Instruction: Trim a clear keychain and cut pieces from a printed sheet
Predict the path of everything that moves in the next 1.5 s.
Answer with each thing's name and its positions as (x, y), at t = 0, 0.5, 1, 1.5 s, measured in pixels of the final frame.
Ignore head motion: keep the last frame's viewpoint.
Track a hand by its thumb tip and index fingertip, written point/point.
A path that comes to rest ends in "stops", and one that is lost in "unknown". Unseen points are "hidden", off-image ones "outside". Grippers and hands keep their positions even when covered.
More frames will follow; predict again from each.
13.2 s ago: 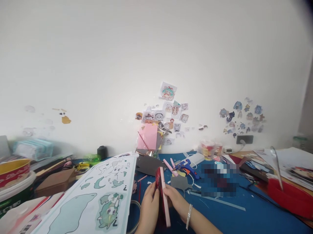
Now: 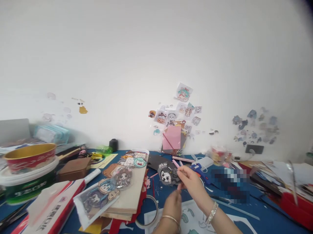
round black cartoon keychain: (168, 175) (185, 191) (184, 188) (183, 193)
right hand: (177, 172)/(177, 174) (193, 183)/(192, 187) (191, 188)/(193, 188) (210, 185)/(208, 187)

